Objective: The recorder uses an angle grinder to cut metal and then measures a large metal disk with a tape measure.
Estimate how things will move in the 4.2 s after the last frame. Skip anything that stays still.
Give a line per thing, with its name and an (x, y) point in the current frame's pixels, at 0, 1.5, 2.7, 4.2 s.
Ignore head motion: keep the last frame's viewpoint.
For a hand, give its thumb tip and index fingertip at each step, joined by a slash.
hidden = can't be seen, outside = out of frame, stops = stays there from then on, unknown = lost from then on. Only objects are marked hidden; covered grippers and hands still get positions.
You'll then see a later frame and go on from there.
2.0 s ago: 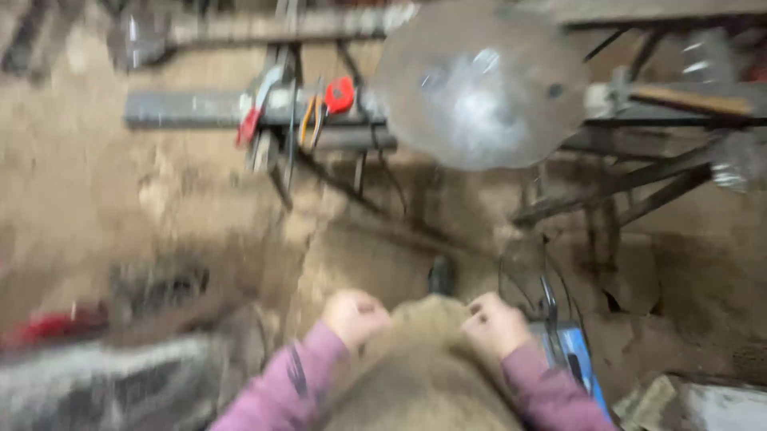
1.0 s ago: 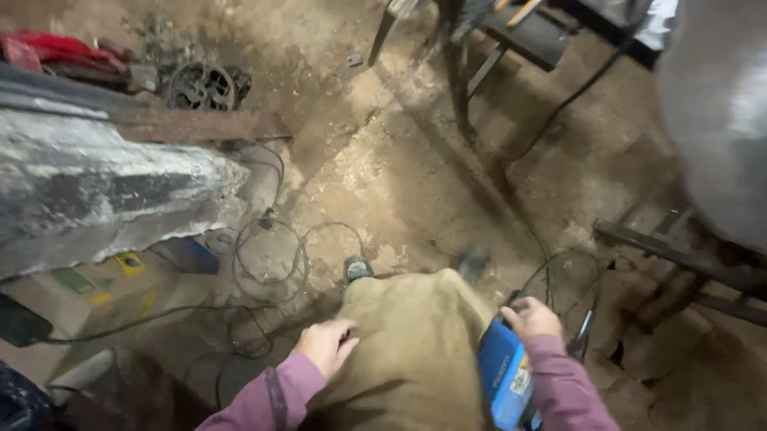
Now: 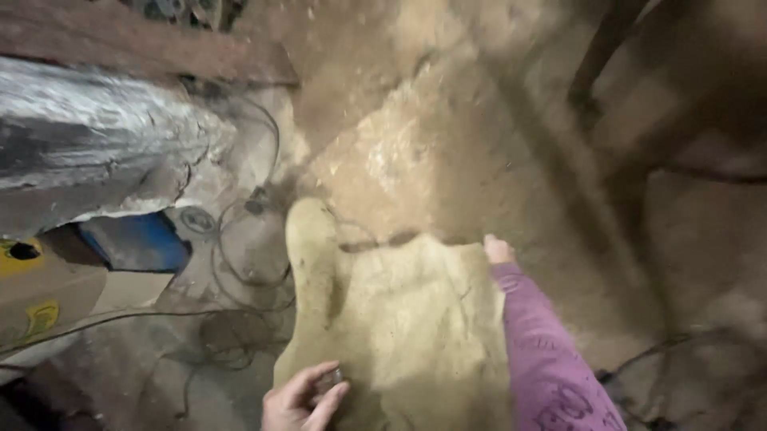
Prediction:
left hand: (341, 375)/(332, 353) outside outside unknown
right hand: (486, 237)/(490, 238) outside unknown

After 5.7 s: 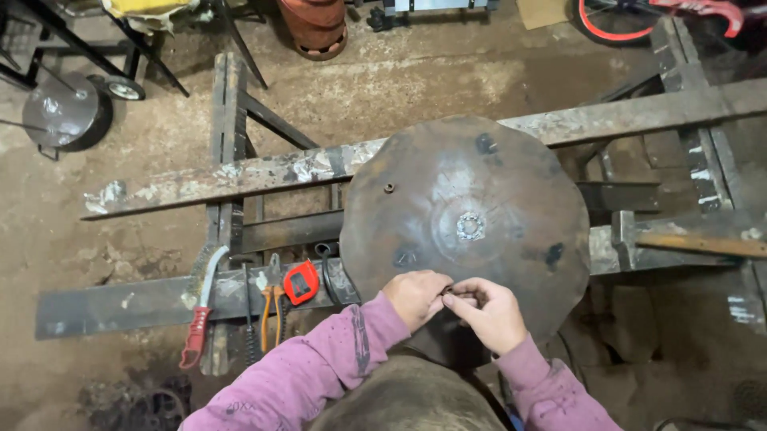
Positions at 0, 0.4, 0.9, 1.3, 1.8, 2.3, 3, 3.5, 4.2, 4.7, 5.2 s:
small steel nut: (447, 291) (512, 201) (530, 164) (531, 161) (526, 175) stops
red tape measure: (301, 283) (301, 283) (301, 283) (301, 283) (301, 283) (301, 283) (316, 312) outside (429, 418) (429, 406) (429, 403)
left hand: (447, 298)/(451, 284) (455, 298)/(447, 261) (414, 328)/(402, 304) (406, 337)/(392, 313) (420, 356)/(411, 336) (361, 335)/(346, 312) (329, 335)/(308, 291) outside/(439, 427) (442, 430)/(425, 422) (441, 419)/(424, 408) (441, 416)/(423, 406)
right hand: (452, 298)/(453, 291) (509, 201)/(516, 192) (533, 173)/(534, 158) (535, 170)/(536, 155) (522, 245)/(530, 231) (462, 345)/(460, 316) (492, 328)/(497, 321) (458, 396)/(464, 397) (467, 333)/(456, 325) stops

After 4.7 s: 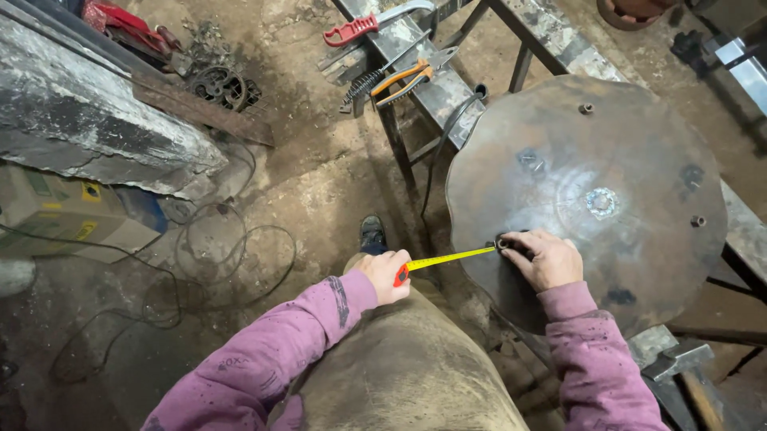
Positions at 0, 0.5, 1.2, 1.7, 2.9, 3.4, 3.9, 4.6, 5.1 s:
small steel nut: (586, 109) (586, 109) (586, 109) (586, 109) (586, 109) (586, 109) (586, 109) (565, 130) (566, 129)
red tape measure: (400, 274) (401, 273) (402, 273) (404, 272) (399, 269) (375, 210) (463, 79) (501, 81) (504, 83)
left hand: (407, 282)/(405, 264) (407, 282)/(405, 263) (409, 280)/(406, 262) (410, 279)/(407, 261) (406, 276)/(404, 259) (383, 215)/(388, 197) (461, 78)/(476, 65) (491, 83)/(510, 75) (491, 87)/(515, 78)
right hand: (504, 251)/(505, 238) (501, 253)/(502, 241) (500, 253)/(501, 240) (499, 253)/(500, 239) (501, 252)/(503, 239) (510, 253)/(516, 226) (554, 149)/(580, 140) (555, 139)/(569, 136) (556, 140)/(569, 135)

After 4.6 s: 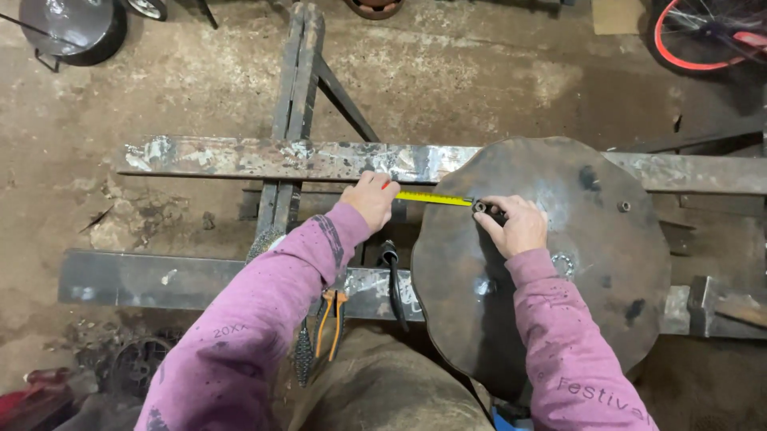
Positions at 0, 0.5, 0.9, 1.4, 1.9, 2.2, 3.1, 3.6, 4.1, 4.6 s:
red tape measure: (386, 189) (387, 186) (386, 185) (385, 185) (384, 188) (385, 185) (384, 186) (377, 186) (379, 189) (485, 312)
left hand: (387, 209)/(395, 192) (389, 209)/(399, 189) (388, 208)/(399, 186) (387, 205)/(399, 185) (386, 205)/(398, 184) (386, 204)/(398, 184) (386, 206)/(398, 185) (385, 203)/(394, 184) (381, 197)/(384, 175) (496, 298)/(483, 283)
right hand: (477, 217)/(483, 203) (478, 215)/(481, 202) (476, 214)/(480, 202) (474, 215)/(477, 203) (473, 216)/(475, 203) (472, 215)/(474, 203) (472, 216)/(475, 203) (473, 218)/(475, 202) (491, 222)/(505, 192) (479, 370)/(518, 282)

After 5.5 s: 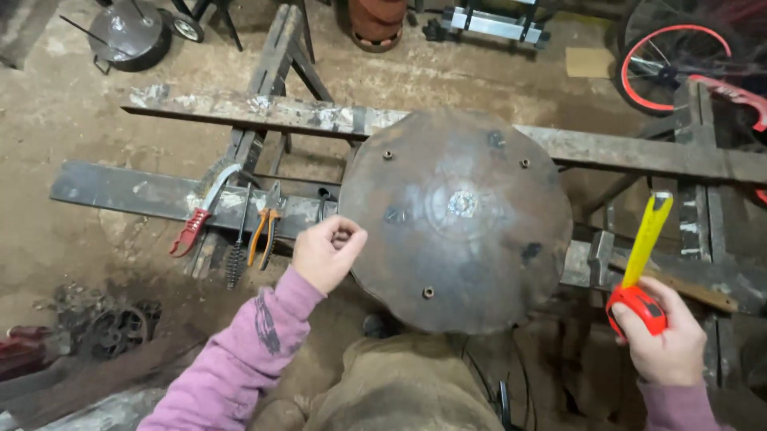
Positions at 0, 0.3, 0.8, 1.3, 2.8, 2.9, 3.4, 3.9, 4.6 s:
small steel nut: (524, 163) (524, 163) (524, 163) hidden (537, 157) (534, 156) (536, 152) stops
red tape measure: (636, 311) (665, 280) (684, 199) (682, 193) (643, 152) (634, 147) (594, 131) stops
left hand: (363, 235)/(359, 234) (392, 253)/(383, 251) (529, 195)/(521, 187) (529, 169)/(529, 167) (534, 166)/(527, 159) stops
right hand: (619, 308)/(636, 281) (646, 279)/(667, 260) (671, 206)/(676, 180) (672, 201)/(669, 176) (641, 165)/(629, 142) (634, 159)/(622, 136) (599, 144)/(585, 128) stops

